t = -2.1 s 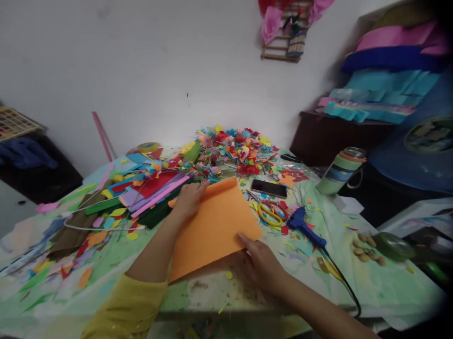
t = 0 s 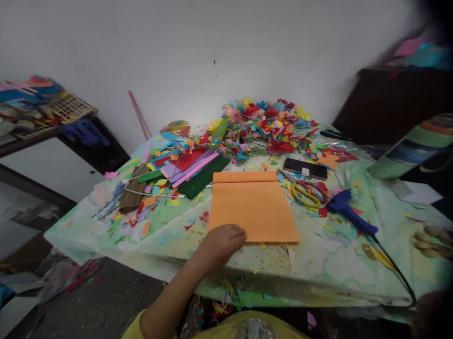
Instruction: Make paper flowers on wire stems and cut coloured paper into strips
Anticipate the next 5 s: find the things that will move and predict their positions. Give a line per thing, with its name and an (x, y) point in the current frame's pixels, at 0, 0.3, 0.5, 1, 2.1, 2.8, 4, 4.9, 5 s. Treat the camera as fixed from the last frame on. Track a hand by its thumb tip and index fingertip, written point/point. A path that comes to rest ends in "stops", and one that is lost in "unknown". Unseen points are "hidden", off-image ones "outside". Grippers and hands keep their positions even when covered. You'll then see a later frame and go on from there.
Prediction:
orange crepe paper roll: (251, 207) (250, 205) (248, 206) (247, 202) (246, 200) (247, 200) (247, 199) (242, 201) (242, 202)
left hand: (240, 244)/(247, 240) (239, 244)/(246, 238) (230, 243)/(235, 235) (220, 225)/(217, 231) (224, 229)/(234, 221) (258, 260)/(256, 230) (246, 265)/(244, 230) (272, 224)/(274, 226) (269, 224)/(274, 226)

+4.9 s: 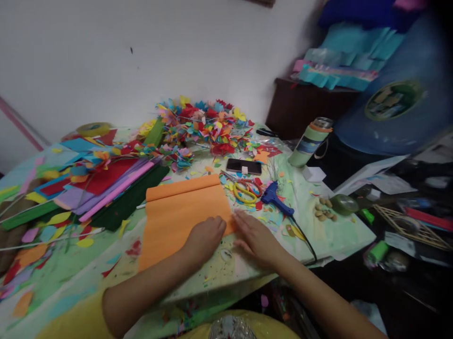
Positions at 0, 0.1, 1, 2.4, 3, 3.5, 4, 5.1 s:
blue hot glue gun: (273, 197) (273, 197) (293, 188) (297, 192) stops
scissors with yellow and red handles: (241, 190) (241, 190) (241, 190) (261, 221) (263, 227) (259, 228) stops
right hand: (237, 241)/(233, 217) (260, 219)/(258, 201) (292, 189)/(301, 183) (263, 227)/(258, 217) (263, 234)/(258, 221) (261, 231)/(252, 222) (260, 232)/(251, 222) (261, 229)/(257, 224)

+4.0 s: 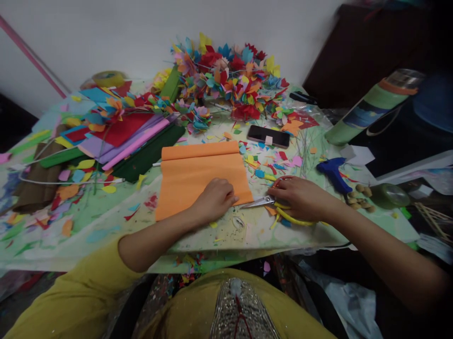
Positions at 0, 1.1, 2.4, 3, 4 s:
scissors with yellow and red handles: (275, 202) (275, 203) (270, 204) (265, 203) (261, 203)
left hand: (238, 197)/(230, 200) (238, 196)/(230, 200) (238, 196)/(230, 200) (238, 196)/(231, 199) (227, 193)/(228, 179)
right hand: (276, 207)/(267, 197) (278, 205)/(273, 199) (273, 209)/(269, 202) (269, 206)/(260, 199) (264, 207)/(257, 199)

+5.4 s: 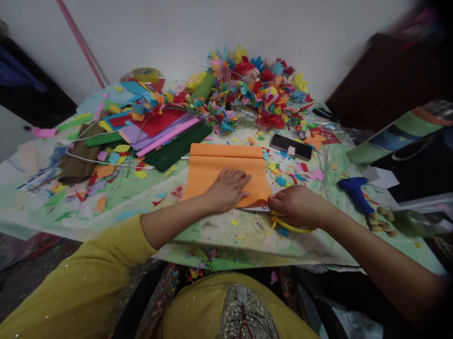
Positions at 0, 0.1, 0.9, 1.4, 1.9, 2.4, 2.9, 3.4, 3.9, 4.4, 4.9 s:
scissors with yellow and red handles: (272, 212) (271, 212) (265, 209) (262, 210) (254, 209) (250, 210) (250, 210) (243, 210) (235, 210) (227, 211) (221, 210)
left hand: (250, 193)/(251, 178) (249, 192)/(251, 177) (238, 188)/(240, 173) (238, 188)/(241, 173) (238, 188)/(240, 173) (238, 188)/(241, 173) (227, 184)/(231, 171) stops
right hand: (274, 212)/(276, 208) (274, 212)/(277, 208) (269, 208)/(266, 205) (265, 210)/(264, 205) (257, 211)/(251, 202) (253, 211)/(250, 203) (252, 209)/(246, 203) (246, 210)/(240, 203) (238, 210)/(235, 205) (228, 211)/(230, 206) (222, 212)/(226, 205)

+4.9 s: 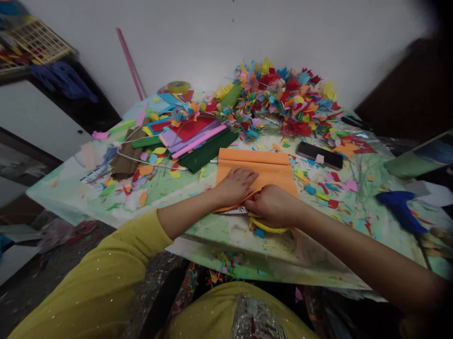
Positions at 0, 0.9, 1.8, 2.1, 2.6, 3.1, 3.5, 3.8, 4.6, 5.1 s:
orange crepe paper roll: (257, 177) (255, 182) (262, 185) (262, 185) (259, 179) (257, 175) stops
scissors with yellow and red handles: (249, 215) (319, 192) (329, 194) (339, 198) stops
narrow orange paper strip: hidden hidden (261, 211) (251, 155) (254, 153) stops
left hand: (254, 189)/(258, 176) (253, 188)/(256, 177) (257, 190)/(258, 191) (248, 155)/(249, 153) (253, 209)/(251, 205) (241, 185)/(234, 190) (242, 188)/(236, 190) (241, 187)/(237, 190) (239, 195)/(235, 190) (233, 192)/(234, 190)
right hand: (251, 217)/(253, 210) (314, 202)/(311, 185) (333, 198)/(330, 187) (330, 208)/(318, 203) (296, 204)/(295, 209) (289, 188)/(295, 197) (288, 192)/(295, 201) (284, 191)/(289, 199) (279, 194)/(288, 199) (279, 193)/(288, 199)

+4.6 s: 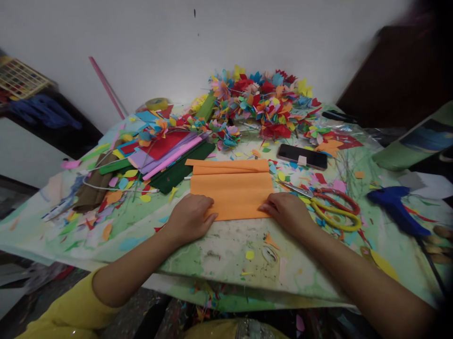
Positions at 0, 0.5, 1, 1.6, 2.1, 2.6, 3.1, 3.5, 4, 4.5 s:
left hand: (215, 213)/(211, 208) (208, 211)/(212, 208) (221, 221)/(229, 216) (235, 255)/(239, 222) (236, 252)/(240, 223) (202, 255)/(203, 221) (241, 205)/(229, 204) (265, 209)/(257, 206) (265, 213)/(262, 209) (264, 211)/(258, 211)
right hand: (260, 206)/(271, 210) (259, 205)/(270, 210) (258, 206)/(270, 211) (259, 204)/(269, 210) (229, 254)/(223, 212) (266, 247)/(259, 212) (264, 249)/(259, 211) (275, 235)/(269, 204) (318, 206)/(323, 197) (334, 209)/(334, 190)

